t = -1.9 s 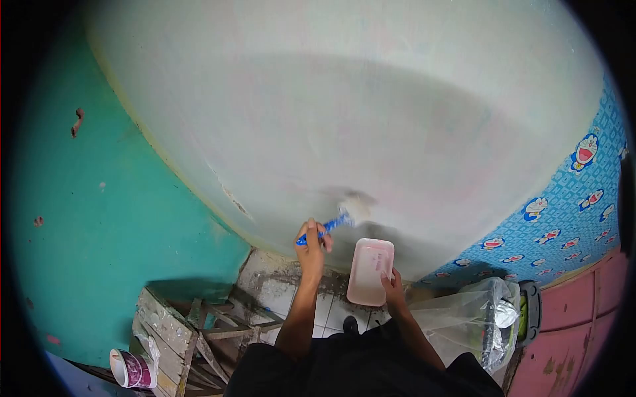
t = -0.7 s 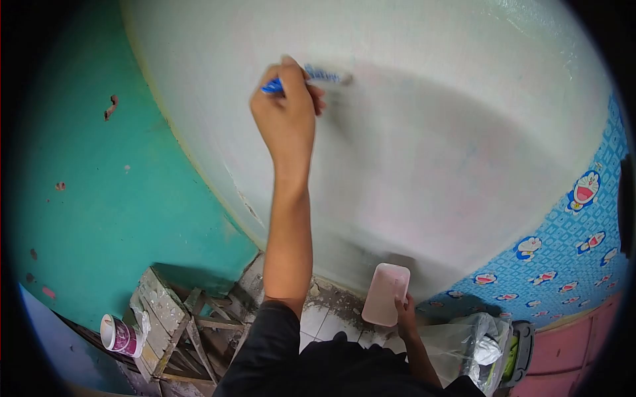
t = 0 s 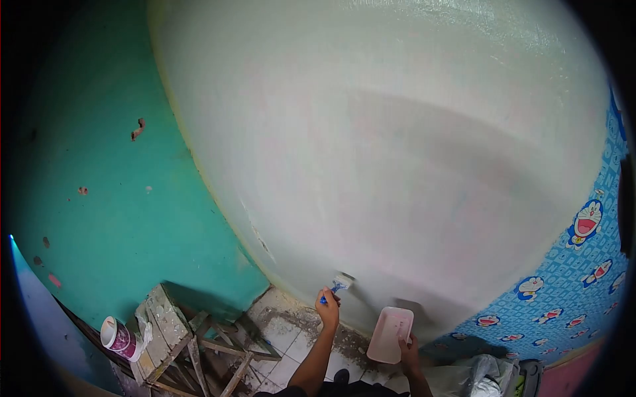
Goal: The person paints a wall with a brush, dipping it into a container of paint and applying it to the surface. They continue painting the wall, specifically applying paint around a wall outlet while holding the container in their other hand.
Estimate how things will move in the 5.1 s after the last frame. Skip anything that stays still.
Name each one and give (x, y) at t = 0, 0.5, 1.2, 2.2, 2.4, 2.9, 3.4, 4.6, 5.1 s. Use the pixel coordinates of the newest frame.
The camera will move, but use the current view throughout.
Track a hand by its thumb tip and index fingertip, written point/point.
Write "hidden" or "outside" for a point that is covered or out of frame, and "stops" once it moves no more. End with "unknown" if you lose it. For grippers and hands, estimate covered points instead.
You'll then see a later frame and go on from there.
blue-handled paintbrush: (335, 290) (322, 108) (335, 268) outside (304, 132) (335, 294) (317, 248) (350, 291) (355, 304)
pink rectangular paint container: (391, 335) (393, 336) (394, 339) (392, 341) (392, 341) (394, 339) (391, 342) (392, 356) (392, 354)
left hand: (325, 286)/(333, 293) (304, 90)/(320, 116) (322, 274)/(333, 279) outside (282, 147)/(300, 154) (331, 295)/(337, 300) (304, 262)/(316, 265) (342, 303)/(348, 306) (352, 306)/(357, 310)
right hand: (400, 338)/(408, 333) (403, 340)/(410, 335) (403, 342)/(411, 338) (401, 345)/(409, 340) (402, 345)/(410, 340) (404, 343)/(411, 338) (400, 346)/(407, 339) (401, 358)/(409, 350) (401, 356)/(407, 348)

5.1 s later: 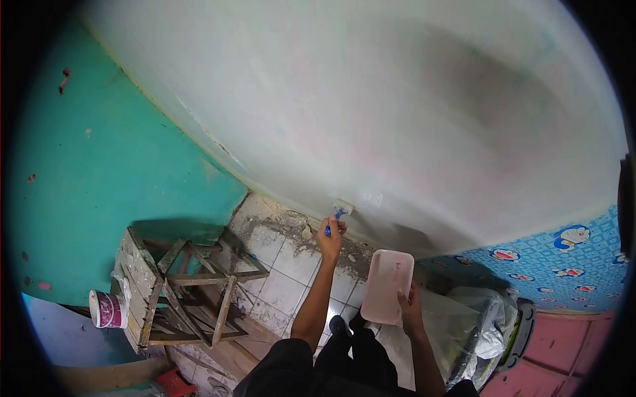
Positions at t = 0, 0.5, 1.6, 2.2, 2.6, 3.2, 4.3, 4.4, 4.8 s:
blue-handled paintbrush: (337, 215) (330, 208) (309, 203) (292, 181) (260, 140) (319, 204) (339, 222) (335, 206) (262, 107)
pink rectangular paint container: (388, 287) (387, 293) (382, 287) (357, 272) (342, 262) (358, 275) (376, 288) (376, 288) (374, 280)
left hand: (333, 218)/(340, 222) (318, 224)/(326, 227) (300, 217)/(308, 218) (285, 179)/(296, 188) (239, 167)/(253, 170) (316, 208)/(324, 215) (337, 226)/(342, 234) (332, 209)/(339, 218) (232, 138)/(267, 149)
right hand: (399, 292)/(407, 279) (397, 299)/(406, 288) (393, 292)/(401, 278) (367, 277)/(378, 265) (354, 268)/(365, 257) (368, 283)/(382, 271) (385, 296)/(399, 284) (386, 296)/(400, 283) (386, 288)/(399, 271)

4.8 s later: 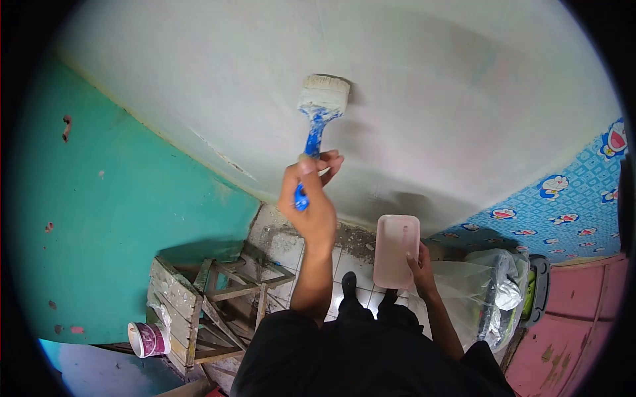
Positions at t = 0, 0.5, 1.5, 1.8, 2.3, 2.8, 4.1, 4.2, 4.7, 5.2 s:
blue-handled paintbrush: (315, 137) (354, 250) (350, 244) (354, 247) (332, 244) (292, 224) (294, 186) (296, 181) (315, 202) (262, 152)
pink rectangular paint container: (396, 252) (380, 252) (364, 257) (368, 256) (368, 246) (333, 227) (349, 220) (351, 221) (361, 226) (359, 228)
left hand: (302, 159)/(320, 163) (350, 236)/(348, 245) (347, 235)/(342, 242) (348, 236)/(346, 242) (316, 235)/(326, 243) (278, 229)/(288, 224) (283, 198)/(289, 197) (287, 194)/(292, 193) (312, 210)/(316, 216) (256, 165)/(270, 168)
right hand: (407, 256)/(415, 241) (395, 254)/(397, 240) (379, 256)/(380, 244) (383, 256)/(385, 244) (383, 246)/(384, 238) (346, 226)/(351, 221) (361, 223)/(370, 218) (363, 224)/(371, 219) (373, 230)/(380, 225) (371, 231)/(378, 226)

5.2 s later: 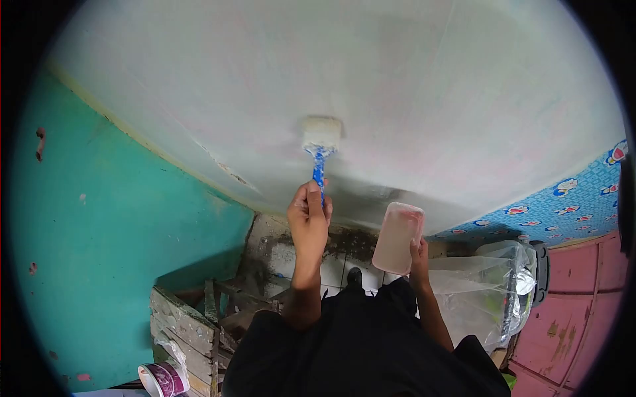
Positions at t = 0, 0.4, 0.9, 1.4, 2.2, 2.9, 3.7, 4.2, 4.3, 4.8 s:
blue-handled paintbrush: (319, 166) (339, 200) (326, 163) (319, 166) (279, 62) (332, 203) (305, 134) (327, 202) (321, 188) (314, 159)
pink rectangular paint container: (399, 238) (398, 238) (390, 237) (380, 240) (382, 244) (413, 250) (409, 254) (406, 250) (404, 250) (395, 252)
left hand: (314, 184)/(328, 186) (335, 213)/(339, 218) (319, 171)/(333, 174) (319, 186)/(324, 185) (254, 89)/(290, 96) (329, 217)/(336, 217) (302, 160)/(316, 162) (323, 213)/(328, 218) (314, 196)/(322, 199) (310, 182)/(318, 178)
right hand: (414, 241)/(416, 234) (412, 243)/(415, 235) (406, 240)/(410, 233) (396, 244)/(400, 235) (397, 246)/(400, 237) (430, 252)/(429, 244) (426, 256)/(424, 248) (423, 252)/(423, 244) (421, 253)/(422, 245) (411, 255)/(413, 245)

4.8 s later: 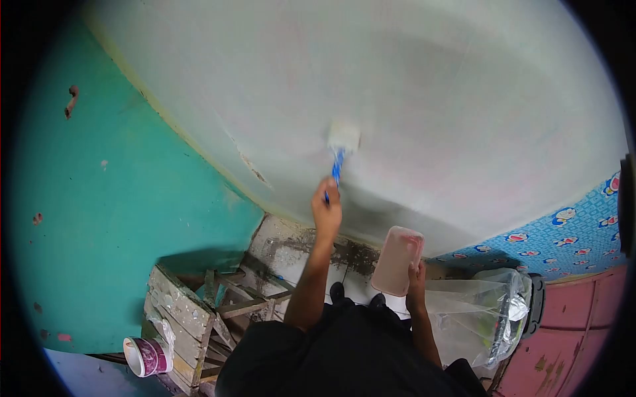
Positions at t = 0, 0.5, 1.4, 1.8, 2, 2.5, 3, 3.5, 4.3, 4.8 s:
blue-handled paintbrush: (338, 163) (339, 188) (340, 223) (351, 229) (357, 234) (375, 235) (377, 239) (355, 260) (348, 233) (344, 230)
pink rectangular paint container: (397, 261) (397, 263) (394, 258) (382, 250) (376, 253) (382, 255) (379, 258) (388, 258) (399, 249) (386, 269)
left hand: (332, 182)/(339, 180) (332, 193)/(339, 199) (334, 231)/(334, 236) (346, 218)/(343, 224) (352, 220)/(345, 233) (377, 221)/(365, 231) (377, 229)/(366, 236) (344, 264)/(343, 268) (343, 242)/(343, 244) (342, 235)/(343, 238)
right hand: (413, 264)/(415, 257) (412, 267)/(415, 260) (408, 262)/(409, 255) (400, 253)/(393, 247) (395, 255)/(387, 250) (399, 258)/(395, 251) (397, 260)/(394, 253) (406, 258)/(403, 253) (415, 251)/(413, 246) (399, 270)/(399, 266)

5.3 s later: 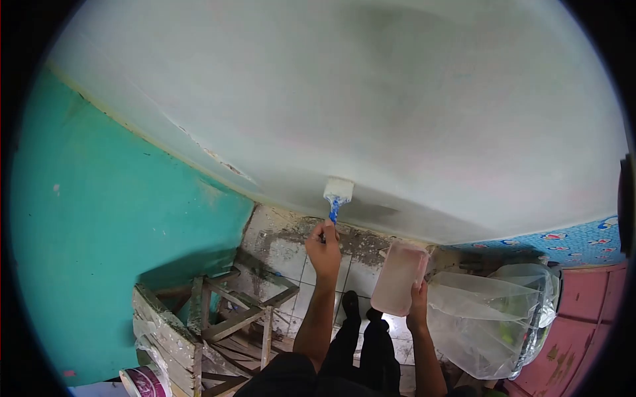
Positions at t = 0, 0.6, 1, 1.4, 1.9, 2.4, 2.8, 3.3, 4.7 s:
blue-handled paintbrush: (335, 207) (339, 227) (335, 217) (331, 192) (357, 235) (363, 222) (362, 201) (358, 237) (331, 219)
pink rectangular paint container: (399, 279) (396, 287) (397, 294) (395, 299) (407, 302) (411, 304) (410, 301) (411, 303) (392, 296)
left hand: (327, 223)/(335, 231) (337, 234)/(337, 236) (331, 223)/(334, 228) (328, 213)/(333, 212) (355, 241)/(352, 245) (359, 228)/(364, 235) (358, 223)/(363, 223) (356, 240)/(356, 247) (329, 228)/(331, 230)
right hand: (416, 283)/(416, 274) (412, 293)/(413, 283) (414, 299)/(414, 290) (410, 303)/(409, 294) (421, 306)/(423, 297) (425, 309)/(427, 301) (425, 306)/(423, 297) (425, 308)/(427, 300) (406, 297)/(407, 290)

